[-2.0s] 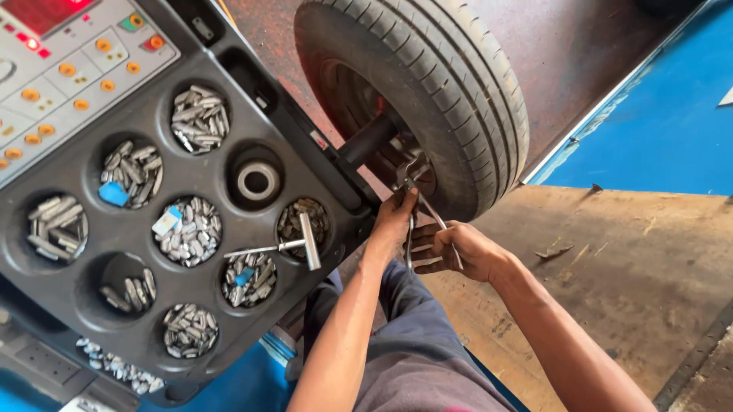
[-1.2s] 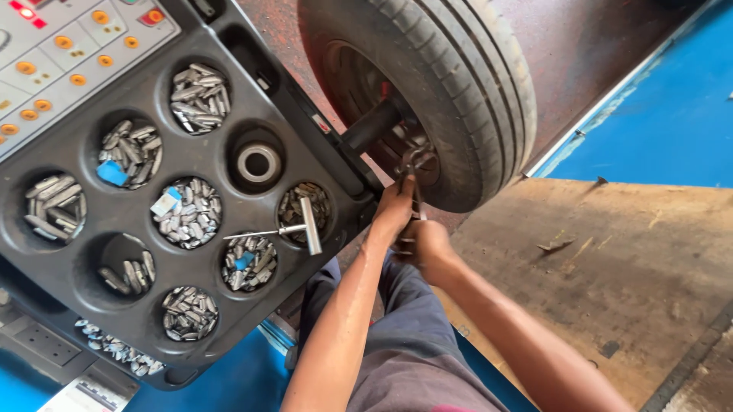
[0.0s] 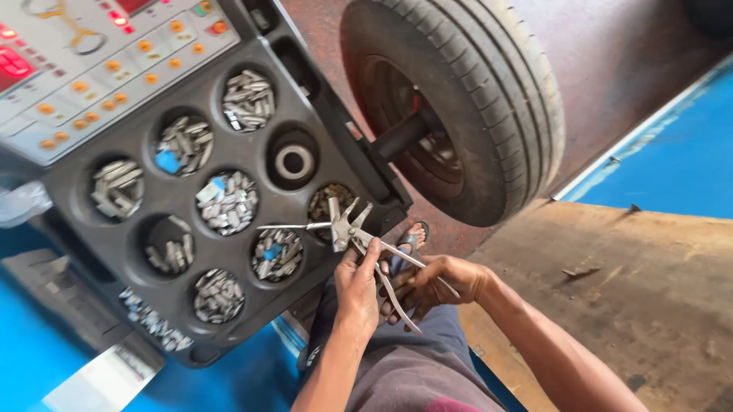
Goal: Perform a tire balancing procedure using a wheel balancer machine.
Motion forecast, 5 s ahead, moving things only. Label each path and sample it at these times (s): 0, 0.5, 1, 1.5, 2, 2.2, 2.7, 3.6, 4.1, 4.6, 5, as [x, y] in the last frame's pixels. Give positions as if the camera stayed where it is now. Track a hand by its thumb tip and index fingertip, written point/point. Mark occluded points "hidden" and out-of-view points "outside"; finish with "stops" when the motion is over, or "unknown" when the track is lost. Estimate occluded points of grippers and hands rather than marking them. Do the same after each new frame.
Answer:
metal wheel weight pliers: [371, 252] [438, 211] [435, 201] [436, 200] [441, 202] [433, 205] [429, 202] [370, 270] [539, 192] [606, 119] [564, 117]
car wheel with tire and steel rim: [452, 109] [452, 109] [452, 109] [452, 109] [452, 109] [452, 109] [452, 109] [452, 109] [452, 109] [414, 96] [439, 97]
left hand: [377, 238]/[382, 244] [441, 201]/[444, 209] [435, 189]/[441, 195] [436, 190]/[442, 199] [448, 193]/[444, 212] [442, 194]/[437, 208] [429, 229]/[430, 214] [374, 256]/[379, 262] [568, 194]/[553, 173] [550, 110]/[532, 72] [549, 55]/[529, 19]
right hand: [414, 281]/[388, 294] [453, 248]/[432, 238] [443, 236]/[426, 223] [443, 241]/[426, 230] [429, 240]/[421, 244] [427, 237]/[419, 242] [410, 254]/[401, 254] [419, 300]/[390, 319] [547, 248]/[534, 235] [602, 151]/[603, 144] [583, 147]/[576, 147]

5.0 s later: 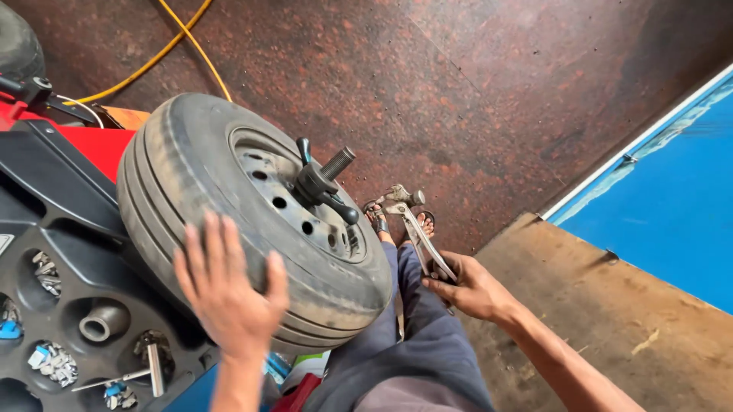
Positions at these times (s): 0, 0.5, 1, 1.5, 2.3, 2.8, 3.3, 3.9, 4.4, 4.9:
metal wheel weight pliers: [415, 232] [408, 234] [393, 214] [387, 207] [383, 244] [382, 231] [333, 203] outside outside outside
car wheel with tire and steel rim: [254, 220] [243, 218] [238, 222] [222, 217] [230, 221] [223, 219] [199, 212] [200, 221] [218, 225] [218, 225]
left hand: [269, 251]/[223, 217] [223, 191]/[155, 169] [277, 253]/[213, 250] [216, 203]/[152, 199] [239, 234]/[182, 233] [234, 240]/[182, 236] [230, 243]/[179, 239] [239, 286]/[194, 277] outside outside
right hand: [423, 284]/[423, 277] [443, 292]/[423, 280] [441, 273]/[402, 247] [448, 259]/[404, 239] [442, 267]/[411, 264] [439, 248]/[413, 246] [394, 218]/[409, 217] [297, 336]/[288, 333] outside outside

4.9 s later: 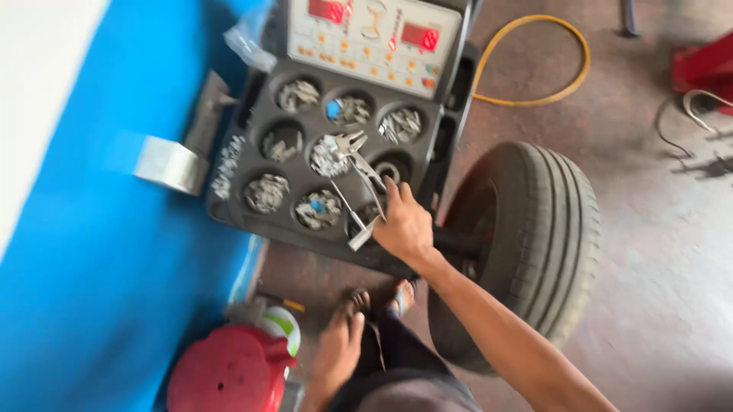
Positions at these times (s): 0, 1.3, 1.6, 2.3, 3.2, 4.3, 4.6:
metal wheel weight pliers: [365, 172] hidden hidden hidden [399, 141] hidden hidden
dark gray balancer safety hood: hidden hidden hidden outside [680, 296] outside outside

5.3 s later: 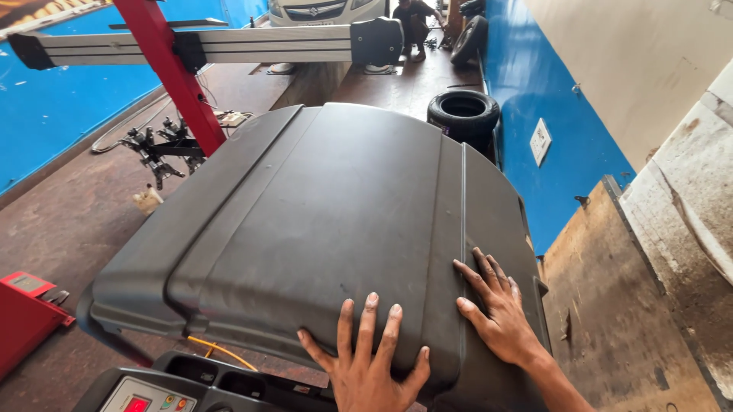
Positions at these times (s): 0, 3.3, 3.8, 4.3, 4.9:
dark gray balancer safety hood: [332, 246] [367, 242] [344, 241] [348, 255] [385, 256]
right hand: [459, 302]/[458, 263] [471, 322]/[457, 288] [470, 323]/[454, 294] [493, 328]/[473, 296] [509, 324]/[491, 294]

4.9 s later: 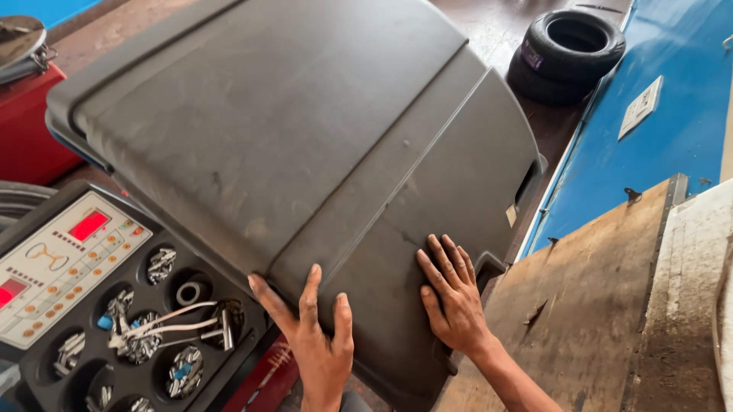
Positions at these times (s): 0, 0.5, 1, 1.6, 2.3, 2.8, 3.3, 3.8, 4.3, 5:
car wheel with tire and steel rim: hidden hidden hidden hidden [282, 242] [322, 214] [325, 205] [322, 206] [324, 206] [325, 212]
dark gray balancer safety hood: [315, 172] [372, 182] [351, 182] [306, 165] hidden hidden hidden hidden hidden hidden
left hand: [345, 299]/[319, 268] [367, 302]/[341, 265] [405, 316]/[392, 274] [391, 332]/[372, 287] [292, 272]/[282, 263] [359, 230]/[321, 247] [388, 251]/[345, 266] [335, 219]/[308, 237] [334, 211]/[295, 232] [326, 214]/[293, 235]
right hand: [425, 285]/[421, 250] [447, 304]/[450, 276] [471, 316]/[465, 296] [430, 304]/[409, 279] unknown

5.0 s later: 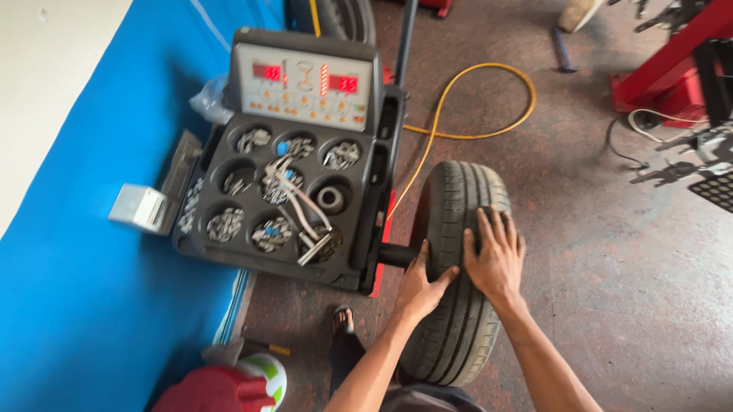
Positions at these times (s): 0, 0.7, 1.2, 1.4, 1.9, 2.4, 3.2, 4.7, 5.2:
metal wheel weight pliers: [293, 197] [280, 169] [345, 251] [373, 282] [363, 217] [350, 185] [363, 208] [541, 342] [522, 307]
car wheel with tire and steel rim: [456, 272] [449, 244] stops
small clip-on wheel weight: hidden hidden hidden hidden [340, 142] [343, 184] [360, 205] [486, 242] [451, 242]
left hand: [455, 272]/[418, 241] [266, 183]/[268, 175] [342, 142]/[344, 144] [344, 148]/[344, 149] [339, 142]/[342, 138] [336, 182]/[340, 181] [350, 203]/[357, 201] [485, 232]/[487, 238] [454, 236]/[452, 237]
right hand: [467, 233]/[482, 209] [303, 219]/[305, 172] [365, 299]/[377, 267] [371, 338]/[391, 305] [341, 251]/[340, 255] [337, 218]/[342, 210] [347, 238]/[353, 233] [501, 352]/[502, 341] [496, 327]/[499, 321]

